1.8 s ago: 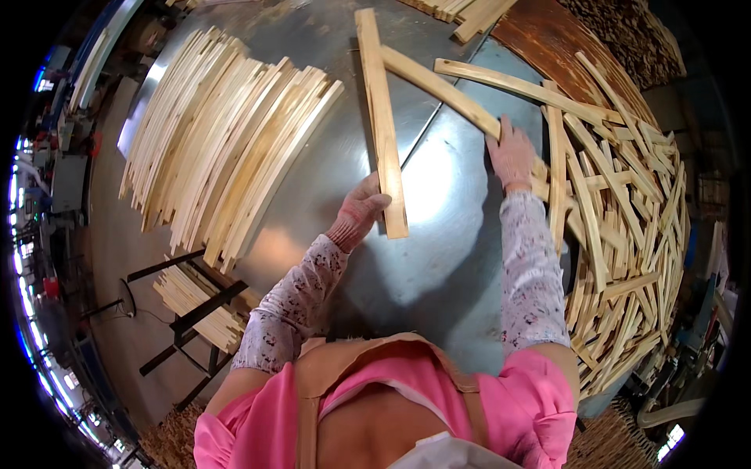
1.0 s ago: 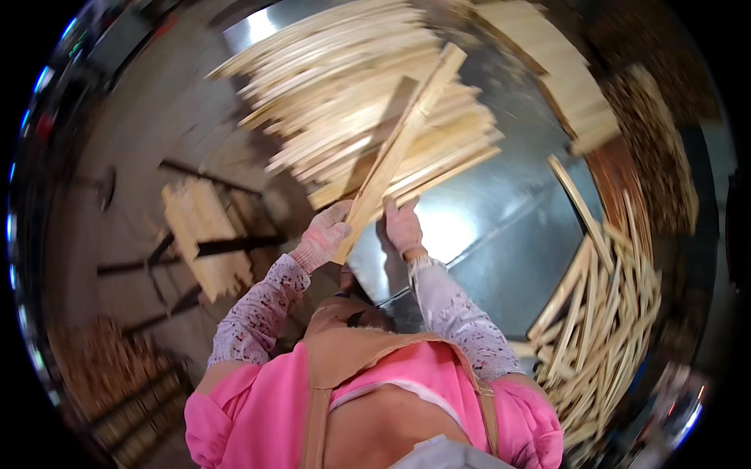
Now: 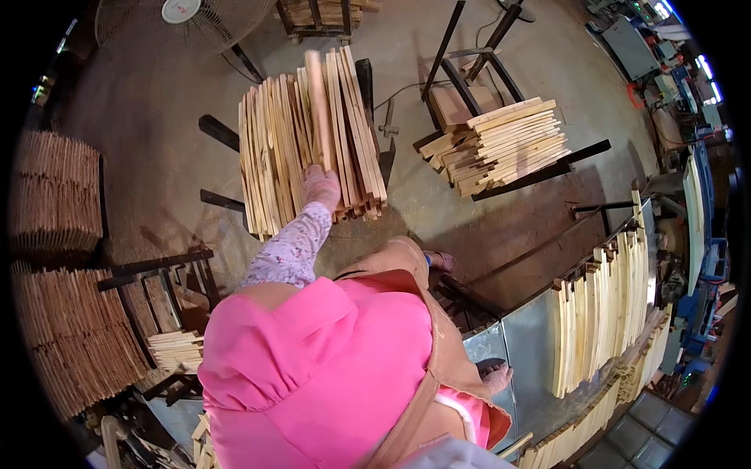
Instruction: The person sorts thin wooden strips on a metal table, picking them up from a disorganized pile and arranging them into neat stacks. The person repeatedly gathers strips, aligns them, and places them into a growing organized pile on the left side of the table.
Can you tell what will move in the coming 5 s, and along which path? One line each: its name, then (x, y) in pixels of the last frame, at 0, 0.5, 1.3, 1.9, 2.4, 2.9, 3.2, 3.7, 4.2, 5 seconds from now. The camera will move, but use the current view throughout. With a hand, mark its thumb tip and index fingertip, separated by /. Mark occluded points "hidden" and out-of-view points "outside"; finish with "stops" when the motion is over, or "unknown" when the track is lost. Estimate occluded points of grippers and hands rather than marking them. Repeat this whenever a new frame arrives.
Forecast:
thin wooden strip: hidden hidden (443, 448) (473, 428) (464, 410) (541, 364) (557, 358) hidden hidden hidden
long pale wooden strip: (487, 462) (487, 462) (487, 462) (487, 462) (500, 448) (526, 378) (544, 360) hidden hidden hidden
knotted wooden strip: hidden hidden outside (430, 459) (503, 447) (530, 377) (551, 363) hidden hidden hidden
pale wooden strip: hidden hidden (363, 466) (363, 466) (363, 466) (363, 466) (363, 466) (362, 466) (347, 461) (454, 411)
tan wooden strip: hidden hidden (400, 453) (400, 453) (400, 453) (400, 453) (400, 453) (400, 453) (390, 451) (475, 424)
small bunch of wooden strips: hidden hidden hidden hidden outside outside outside outside outside (430, 452)
left hand: (325, 171)/(314, 166) (348, 163)/(348, 149) (512, 301)/(520, 294) (475, 384)/(481, 387) (458, 367)/(468, 370) (530, 321)/(539, 319) (544, 320)/(556, 319) (382, 436)/(390, 447) (375, 432)/(384, 444) (443, 397)/(438, 393)
right hand: (506, 364)/(511, 364) (478, 370)/(481, 367) (426, 429)/(426, 435) (367, 459)/(382, 465) (462, 452)/(469, 460) (505, 341)/(505, 338) (530, 328)/(527, 331) outside outside (423, 428)/(411, 448)

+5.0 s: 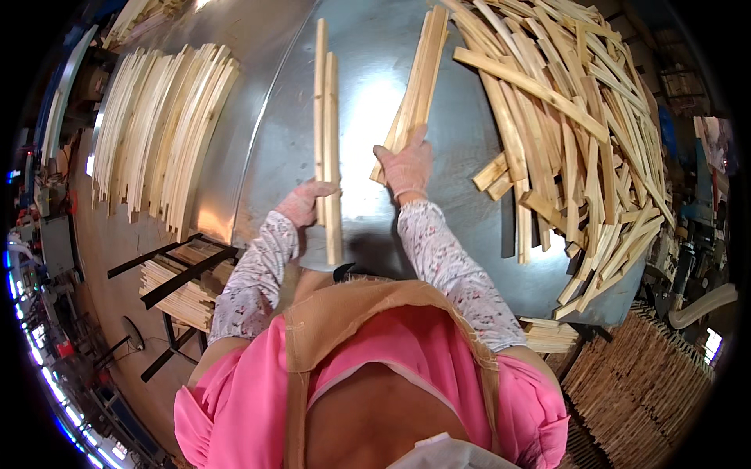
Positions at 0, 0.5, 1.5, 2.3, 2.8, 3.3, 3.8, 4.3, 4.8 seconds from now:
pale wooden strip: (332, 158) (265, 160) hidden hidden hidden hidden hidden hidden hidden
tan wooden strip: (320, 117) (247, 118) hidden hidden hidden hidden hidden hidden hidden
small bunch of wooden strips: (413, 94) (288, 140) (220, 133) hidden hidden hidden hidden hidden hidden
yellowish wooden strip: (534, 91) (534, 91) (534, 91) (563, 105) (560, 114) (386, 63) (499, 83) (386, 32) (279, 106)
pale wooden strip: hidden hidden hidden hidden hidden (488, 126) (502, 126) (388, 36) (298, 116)
tan wooden strip: hidden hidden hidden hidden (582, 119) (415, 99) (552, 175) (515, 172) (334, 141)
knotted wooden strip: hidden hidden hidden hidden hidden (381, 101) (381, 101) (381, 101) (366, 186)
left hand: (332, 190)/(339, 187) (266, 190)/(258, 166) (251, 133)/(254, 131) (483, 79)/(490, 55) (477, 92)/(479, 73) (337, 134)/(332, 134) (430, 128)/(426, 102) (381, 72)/(372, 57) (285, 153)/(290, 149)
right hand: (388, 152)/(427, 127) (283, 203)/(294, 173) (247, 211)/(254, 191) (606, 176)/(622, 176) (584, 150)/(593, 151) (428, 152)/(440, 144) (548, 230)/(565, 217) (536, 240)/(549, 226) (374, 196)/(374, 154)

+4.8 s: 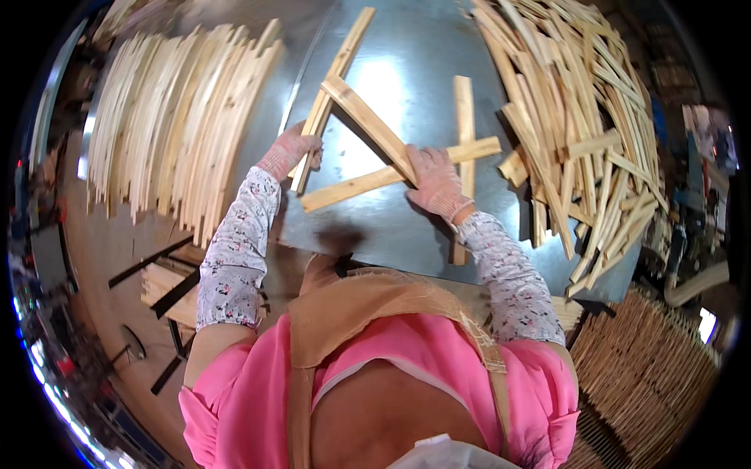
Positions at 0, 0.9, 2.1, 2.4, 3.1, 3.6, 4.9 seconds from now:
yellowish wooden strip: (331, 89) (220, 146) hidden hidden hidden hidden hidden
pale wooden strip: (332, 102) (268, 140) hidden hidden hidden hidden hidden
tan wooden strip: (370, 129) (296, 127) hidden hidden hidden hidden hidden
knotted wooden strip: (399, 174) (302, 161) hidden hidden hidden hidden hidden
flat golden wooden strip: (465, 164) (465, 164) (479, 139) (481, 162) (481, 162) (479, 153) hidden
tan wooden strip: (542, 176) (542, 176) (542, 176) (535, 158) (201, 126) (207, 124) hidden
left hand: (320, 140)/(322, 137) (236, 190)/(230, 174) (173, 183)/(158, 171) (185, 173)/(172, 165) (191, 198)/(186, 181) (196, 209)/(176, 187) (243, 160)/(214, 140)
right hand: (410, 183)/(413, 142) (276, 150)/(282, 148) (490, 181)/(506, 172) (548, 214)/(562, 201) (193, 189)/(204, 184) (481, 214)/(505, 201) (487, 201)/(494, 186)

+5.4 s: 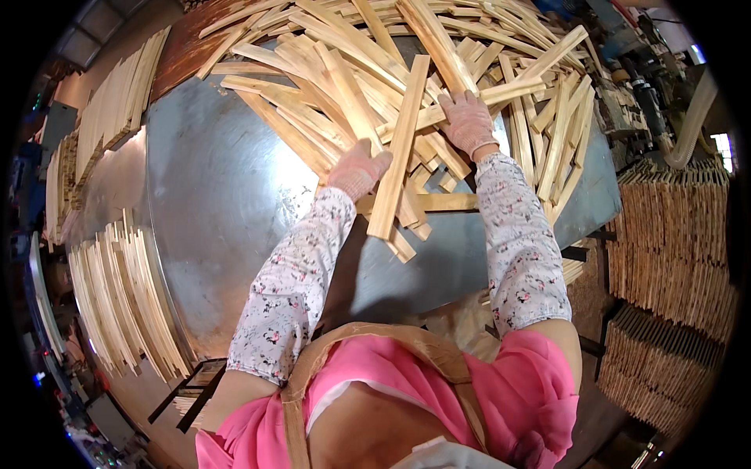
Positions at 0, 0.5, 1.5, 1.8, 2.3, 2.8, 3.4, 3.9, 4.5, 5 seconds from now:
wide yellowish wooden strip: (399, 147) (334, 131) (270, 197) (196, 261) (159, 325) (518, 215) (547, 260) (545, 252) hidden hidden
pair of wooden strips: hidden hidden (369, 125) (246, 227) (156, 292) hidden hidden hidden hidden hidden
pale wooden strip: hidden hidden (334, 92) (334, 92) (334, 92) (334, 92) (334, 92) (412, 112) (566, 284) (557, 282)
flat wooden strip: hidden hidden hidden hidden hidden hidden hidden (487, 109) (559, 299) (536, 297)
left hand: (389, 159)/(365, 147) (296, 181)/(327, 182) (279, 230)/(279, 217) (214, 289)/(212, 278) (179, 339)/(177, 324) (390, 166)/(389, 150) (404, 74)/(400, 79) (469, 152)/(454, 140) (551, 297)/(555, 286) (535, 289)/(553, 273)
right hand: (447, 122)/(445, 101) (367, 132)/(377, 115) (362, 137)/(372, 102) (231, 222)/(236, 191) (172, 308)/(176, 308) (495, 248)/(494, 242) (527, 278)/(524, 280) (524, 253)/(522, 256) (559, 291)/(558, 289) (541, 290)/(535, 295)

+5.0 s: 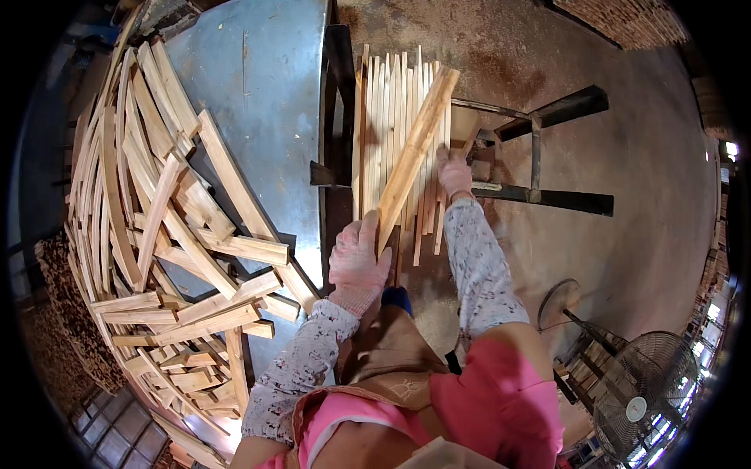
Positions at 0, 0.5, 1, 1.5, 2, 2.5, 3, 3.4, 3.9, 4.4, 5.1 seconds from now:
pale wooden strip: (417, 152) (390, 138) hidden hidden hidden hidden hidden hidden hidden hidden hidden
flat wooden strip: (444, 164) (438, 138) hidden hidden hidden hidden hidden hidden hidden hidden hidden
long pale wooden strip: hidden hidden (209, 336) (198, 334) (272, 371) (186, 398) (205, 409) (224, 426) (242, 427) (240, 444) (296, 466)
tan wooden strip: hidden hidden (182, 395) (182, 395) (182, 395) (182, 395) (193, 422) (216, 433) (233, 433) (233, 441) (296, 468)
thin wooden strip: hidden hidden (155, 247) (153, 271) (159, 237) (97, 298) (101, 302) (49, 315) hidden hidden hidden
small bunch of wooden strips: hidden hidden hidden hidden (140, 293) (140, 293) (140, 293) (140, 293) (135, 298) (231, 402) (290, 437)
left hand: (386, 253)/(370, 211) (412, 298)/(401, 263) (355, 342)/(350, 325) (242, 275)/(213, 264) (325, 428)/(313, 421) (242, 426)/(227, 430) (253, 434)/(249, 434) (260, 429)/(262, 422) (272, 429)/(275, 419) (268, 438)/(260, 427) outside/(318, 458)
right hand: (435, 156)/(444, 156) (380, 141)/(386, 141) (358, 146)/(376, 132) (180, 228)/(152, 220) (214, 221)/(196, 199) (128, 292)/(116, 273) (147, 317)/(138, 299) (86, 316)/(77, 301) (164, 308)/(146, 288) (262, 422)/(268, 416) (311, 459)/(311, 449)

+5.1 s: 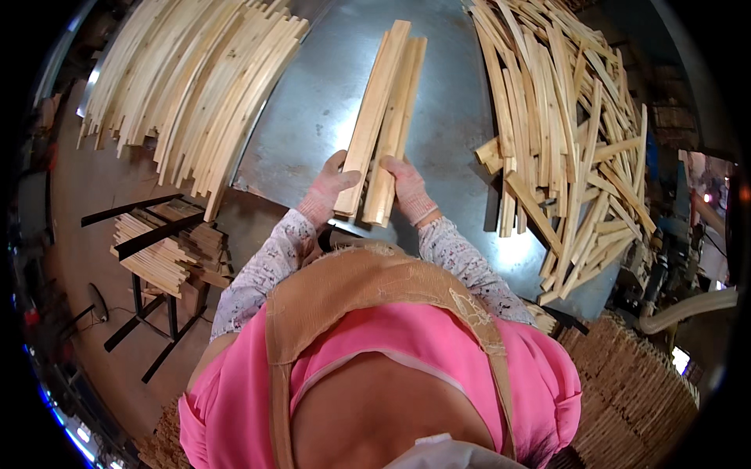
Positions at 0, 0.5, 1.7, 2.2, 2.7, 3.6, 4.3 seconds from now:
long pale wooden strip: (373, 117) (324, 110) (290, 69) hidden hidden hidden hidden
tan wooden strip: (378, 120) (332, 111) (301, 68) hidden hidden hidden hidden
small bunch of wooden strips: (397, 129) (355, 122) (316, 70) hidden hidden hidden hidden
thin pale wooden strip: hidden hidden (350, 8) outside outside hidden hidden
golden wooden strip: hidden hidden hidden hidden (493, 90) (430, 99) (315, 74)
dark yellow wooden strip: (535, 215) (535, 215) (535, 215) (535, 215) (535, 215) (535, 215) (474, 156)
left hand: (359, 172)/(360, 160) (316, 167)/(316, 159) (307, 96)/(307, 86) outside (401, 119)/(399, 111) (428, 120)/(428, 127) (312, 136)/(293, 108)
right hand: (382, 160)/(376, 156) (328, 163)/(339, 146) (272, 160)/(282, 145) (391, 138)/(400, 122) (490, 113)/(517, 109) (462, 179)/(464, 168) (480, 159)/(478, 142)

